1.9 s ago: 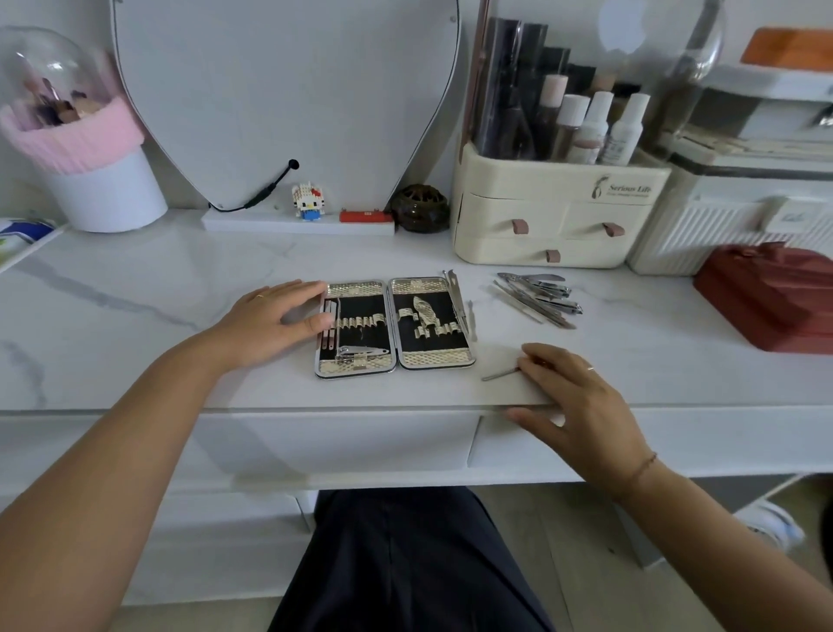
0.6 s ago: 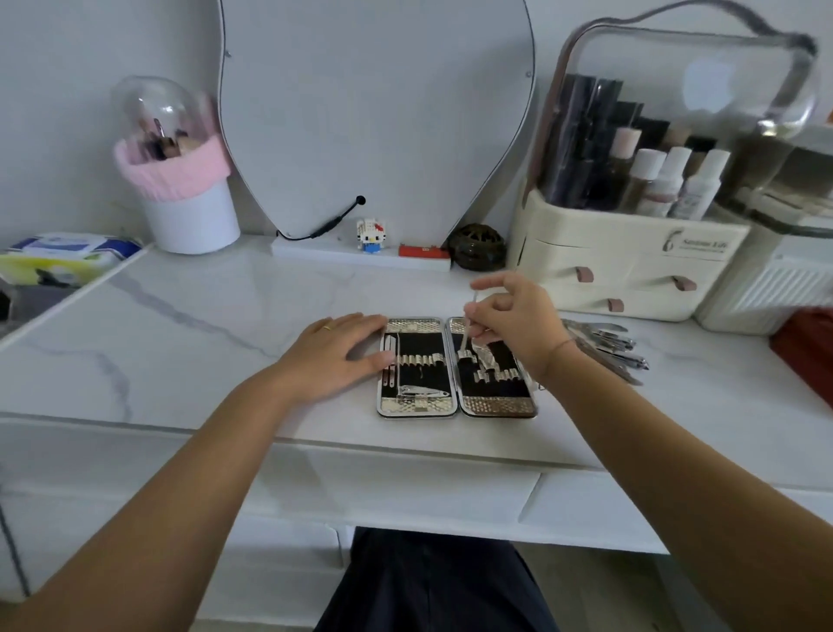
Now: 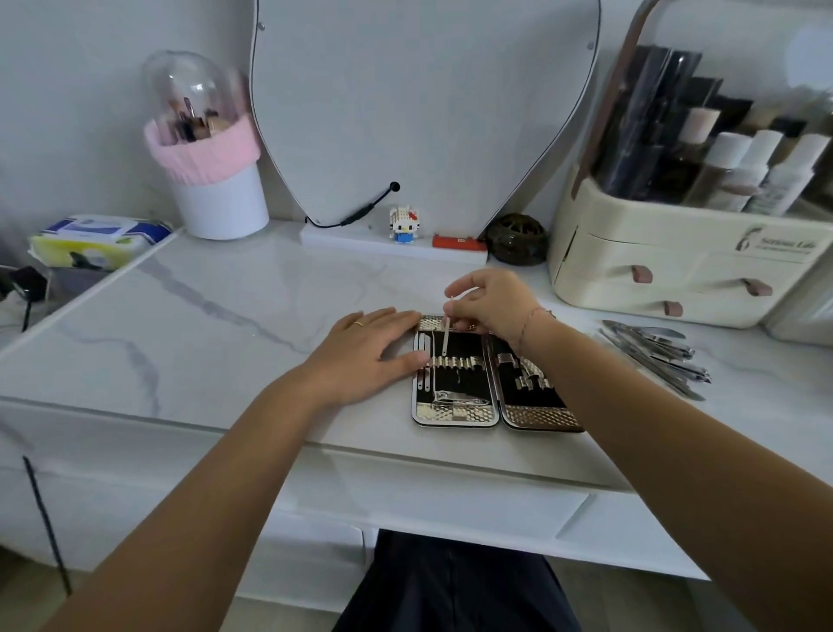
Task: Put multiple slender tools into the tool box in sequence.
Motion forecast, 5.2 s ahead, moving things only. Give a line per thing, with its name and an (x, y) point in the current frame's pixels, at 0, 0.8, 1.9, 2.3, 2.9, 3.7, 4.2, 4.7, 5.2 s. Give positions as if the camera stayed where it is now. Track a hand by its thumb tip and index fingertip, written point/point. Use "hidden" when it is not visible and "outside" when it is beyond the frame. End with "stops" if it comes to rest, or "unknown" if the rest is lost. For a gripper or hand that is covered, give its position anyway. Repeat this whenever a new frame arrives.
slender metal cuticle pusher: (446, 335) (442, 363) stops
flat metal nail file: hidden hidden hidden (627, 357) (514, 324) (511, 369) stops
small metal nail pick: (583, 378) (583, 378) (583, 378) (583, 378) (583, 378) (583, 378) (583, 378) (610, 378) (595, 369)
right hand: (444, 308)/(446, 297) (444, 297)/(434, 328) (617, 351)/(619, 348) (620, 360)/(623, 361) (509, 308)/(507, 286) (498, 335)/(499, 335) (567, 334)/(578, 336) (582, 359)/(586, 360) (594, 355)/(612, 370)

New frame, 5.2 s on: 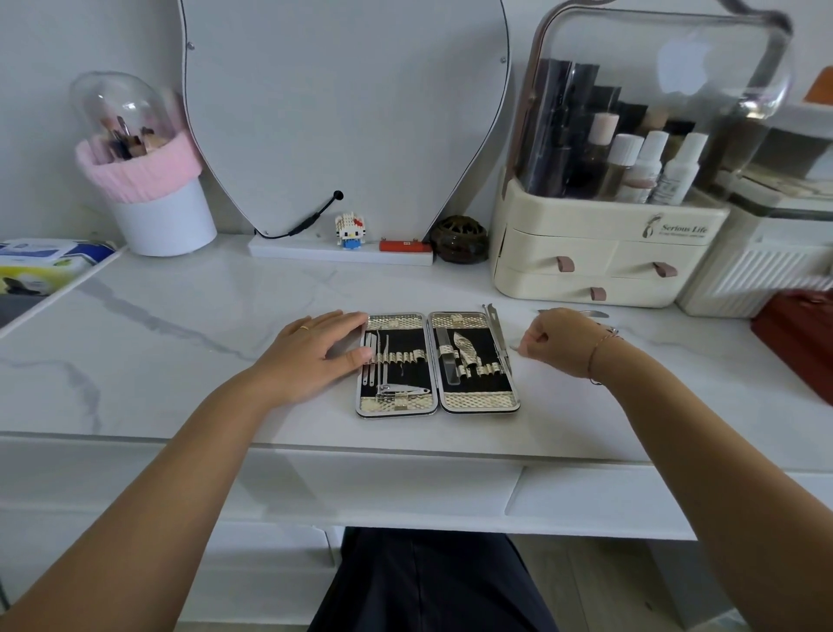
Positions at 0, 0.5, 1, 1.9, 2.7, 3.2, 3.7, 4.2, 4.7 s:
small metal nail pick: (525, 352) (529, 356) (531, 358) (533, 341) (396, 333) (393, 351) (393, 362) stops
right hand: (529, 341)/(544, 353) (532, 356)/(539, 358) (536, 354)/(541, 356) (543, 336)/(545, 354) (397, 310)/(395, 299) (388, 322)/(385, 320) (387, 318)/(398, 338) (496, 312)/(490, 307) (574, 341)/(579, 342)

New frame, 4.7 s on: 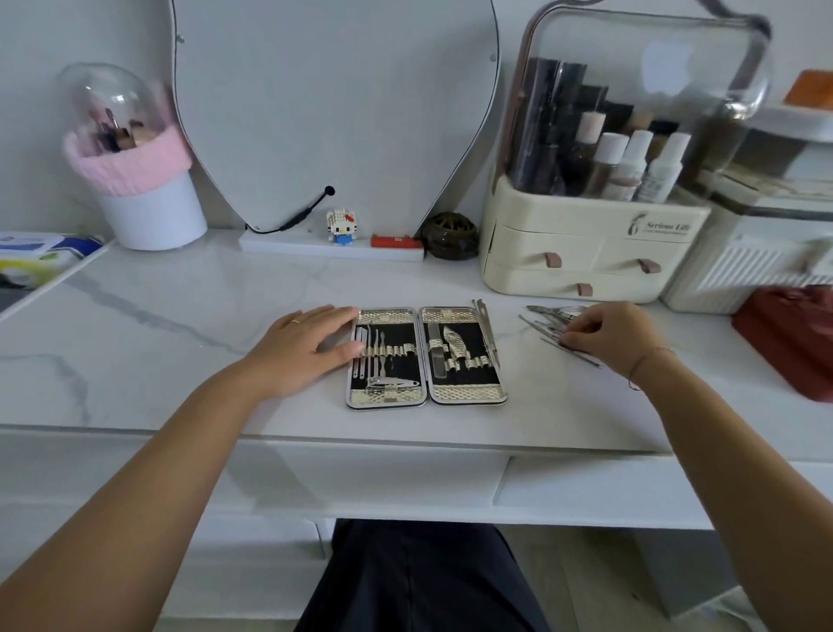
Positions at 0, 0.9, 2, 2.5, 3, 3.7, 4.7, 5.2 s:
metal pedicure blade: (557, 336) (516, 302) (394, 328) (391, 337) (390, 345) stops
right hand: (561, 336)/(566, 337) (515, 272)/(516, 261) (396, 299)/(397, 297) (386, 304)/(389, 307) (394, 304)/(389, 311) (406, 307)/(388, 297) (516, 352)/(518, 352) (519, 356)/(521, 352)

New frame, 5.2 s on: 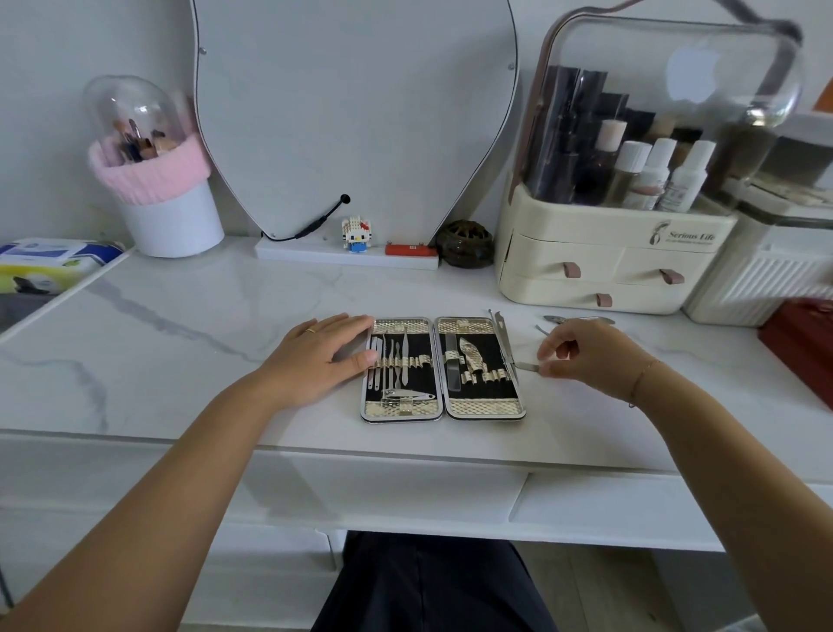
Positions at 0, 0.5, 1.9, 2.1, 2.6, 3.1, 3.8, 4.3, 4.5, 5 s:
flat metal scraper: (535, 367) (557, 399) (426, 323) stops
left hand: (371, 352)/(373, 317) (372, 353)/(375, 315) (381, 314)/(388, 306) (376, 317)/(389, 308) stops
right hand: (537, 368)/(538, 364) (572, 414)/(557, 402) (436, 320)/(441, 324) (426, 319)/(437, 322) (435, 320)/(436, 320) (437, 323)/(437, 322) (437, 331)/(435, 323) (440, 328)/(434, 322) (440, 326)/(435, 320) (432, 326)/(429, 317)

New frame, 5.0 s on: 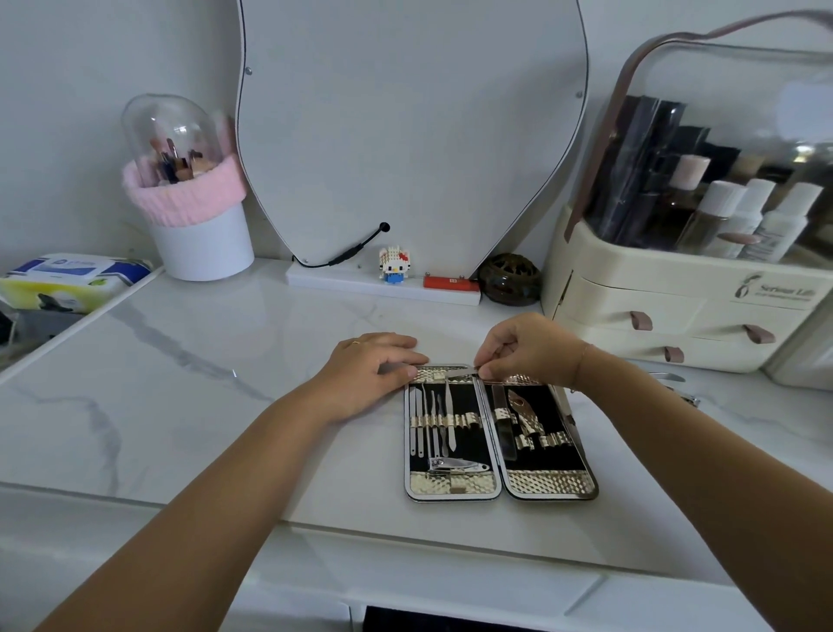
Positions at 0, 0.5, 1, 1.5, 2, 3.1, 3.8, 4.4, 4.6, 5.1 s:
flat metal scraper: (467, 373) (465, 374) (452, 374) (450, 375) (453, 374) (443, 374) stops
thin metal needle tool: hidden hidden hidden hidden hidden hidden (650, 443) (571, 412) (544, 412) (551, 405)
left hand: (414, 362)/(429, 349) (416, 362)/(430, 350) (415, 363)/(429, 349) (416, 364)/(429, 351) (415, 363)/(427, 349) (414, 366)/(425, 351) (423, 381)/(413, 341) (424, 381)/(418, 353) stops
right hand: (479, 376)/(476, 365) (477, 378)/(474, 370) (456, 375)/(459, 367) (452, 374)/(456, 368) (465, 376)/(468, 372) (468, 365)/(471, 360) (636, 434)/(644, 440) (549, 384)/(542, 365) (531, 377)/(527, 365) (538, 375)/(539, 364)

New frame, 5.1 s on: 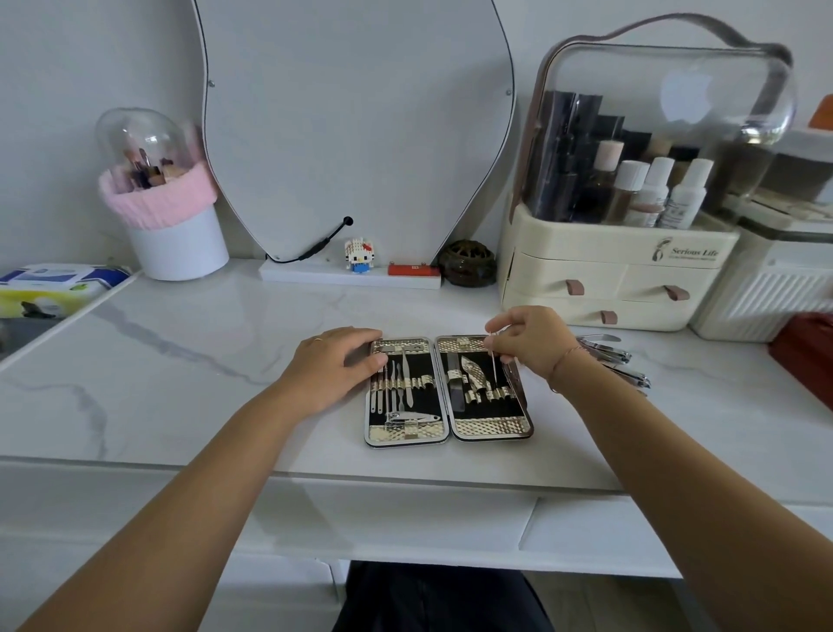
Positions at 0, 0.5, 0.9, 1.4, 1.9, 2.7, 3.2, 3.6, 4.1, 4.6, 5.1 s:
thin metal needle tool: (495, 362) (498, 386) (501, 395) stops
slender metal nail chisel: hidden hidden hidden (568, 360) (568, 366) (426, 345) (415, 364) (417, 377) stops
right hand: (487, 341)/(489, 332) (491, 348)/(488, 352) (515, 352)/(502, 350) (574, 367)/(578, 368) (568, 355)/(589, 366) (423, 329)/(419, 312) (408, 341)/(407, 329) (411, 332)/(415, 349) (445, 337)/(439, 342) (585, 361)/(584, 363) (572, 348)/(585, 363)

